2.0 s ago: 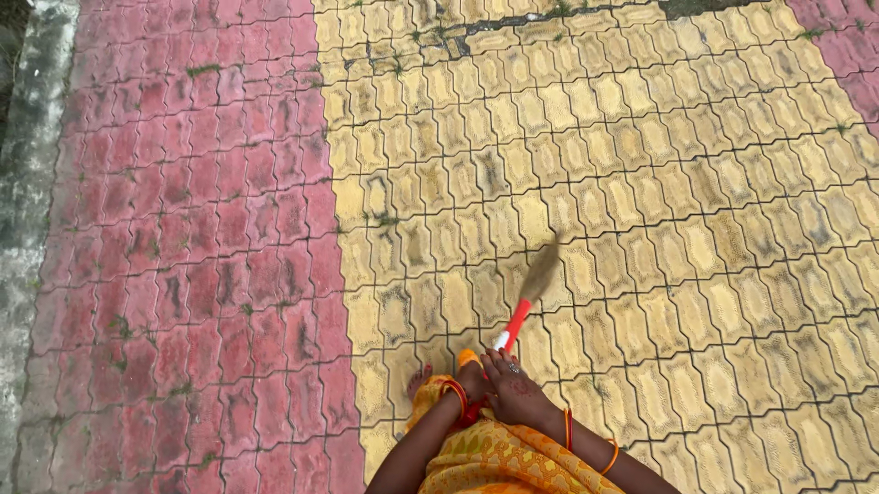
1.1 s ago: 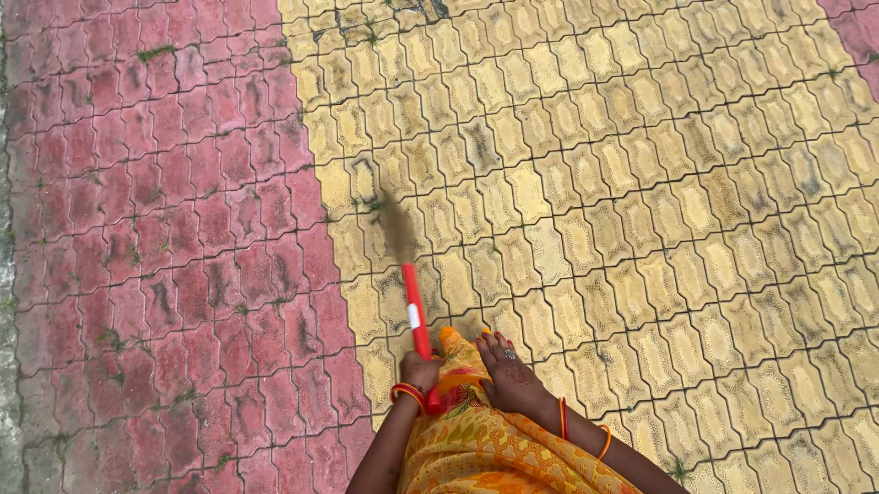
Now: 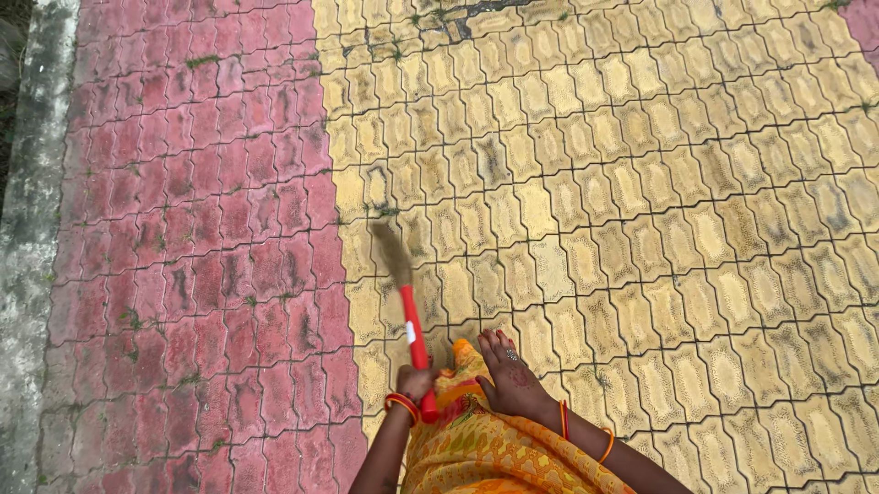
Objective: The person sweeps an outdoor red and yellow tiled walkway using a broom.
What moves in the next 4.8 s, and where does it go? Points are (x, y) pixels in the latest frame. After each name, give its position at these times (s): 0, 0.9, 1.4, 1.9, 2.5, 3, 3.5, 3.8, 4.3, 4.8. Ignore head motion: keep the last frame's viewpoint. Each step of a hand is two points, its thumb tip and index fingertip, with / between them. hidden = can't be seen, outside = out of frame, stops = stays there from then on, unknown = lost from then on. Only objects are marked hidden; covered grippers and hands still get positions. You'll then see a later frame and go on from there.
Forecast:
grass broom with red handle: (408, 301) (408, 269) (457, 267) (431, 246) (457, 185) (514, 210) (373, 181) (433, 167) (507, 208) (387, 188)
left hand: (440, 369)/(435, 373) (420, 338)/(413, 339) (431, 352)/(422, 353) (417, 313)/(412, 306) (461, 266)/(453, 266) (490, 264)/(477, 261) (417, 221)/(404, 231) (448, 235)/(440, 242) (486, 272)/(475, 267) (420, 234)/(415, 251)
right hand: (479, 379)/(484, 336) (453, 369)/(460, 330) (426, 352)/(436, 314) (440, 302)/(443, 266) (479, 259)/(476, 225) (485, 233)/(485, 201) (479, 241)/(481, 211) (485, 247)/(488, 217) (490, 258)/(490, 229) (486, 264)/(485, 234)

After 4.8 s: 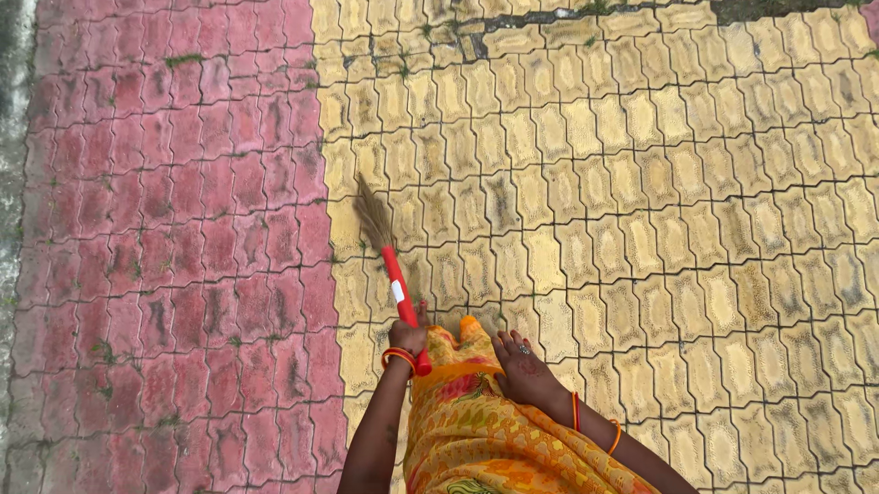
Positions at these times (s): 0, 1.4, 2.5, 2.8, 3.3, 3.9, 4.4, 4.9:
grass broom with red handle: (391, 263) (370, 200) (398, 134) (462, 109) (398, 118) (407, 90) (431, 86) (400, 20)
left hand: (425, 320)/(418, 335) (395, 279)/(387, 286) (426, 196)/(420, 203) (443, 184)/(436, 186) (396, 172)/(390, 175) (407, 168)/(401, 169) (422, 138)/(415, 142) (433, 92)/(427, 100)
right hand: (498, 378)/(499, 340) (441, 306)/(445, 273) (468, 186)/(472, 162) (450, 177)/(457, 149) (413, 166)/(421, 141) (380, 108)/(397, 78) (394, 116)/(405, 88) (442, 53)/(450, 25)

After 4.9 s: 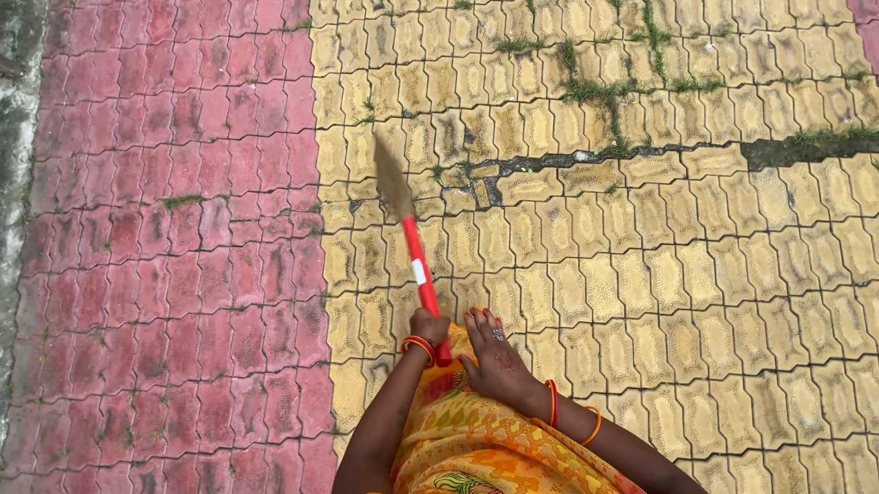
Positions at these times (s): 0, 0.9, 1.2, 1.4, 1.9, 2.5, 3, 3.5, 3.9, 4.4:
grass broom with red handle: (412, 235) (393, 246) (398, 217) (461, 203) (431, 230) (458, 191) (429, 188) (432, 181) (385, 191) (334, 182)
left hand: (448, 319)/(441, 324) (419, 298)/(412, 300) (437, 283)/(433, 292) (463, 288)/(457, 295) (434, 293)/(430, 296) (457, 273)/(452, 279) (439, 249)/(433, 253) (431, 262)/(426, 268) (389, 259)/(385, 261) (376, 246)/(370, 255)
right hand: (461, 357)/(470, 314) (460, 312)/(473, 276) (453, 304)/(469, 269) (453, 304)/(467, 270) (454, 307)/(468, 273) (453, 304)/(470, 272) (435, 290)/(453, 261) (414, 268)/(427, 235) (397, 268)/(408, 232) (390, 251)/(394, 213)

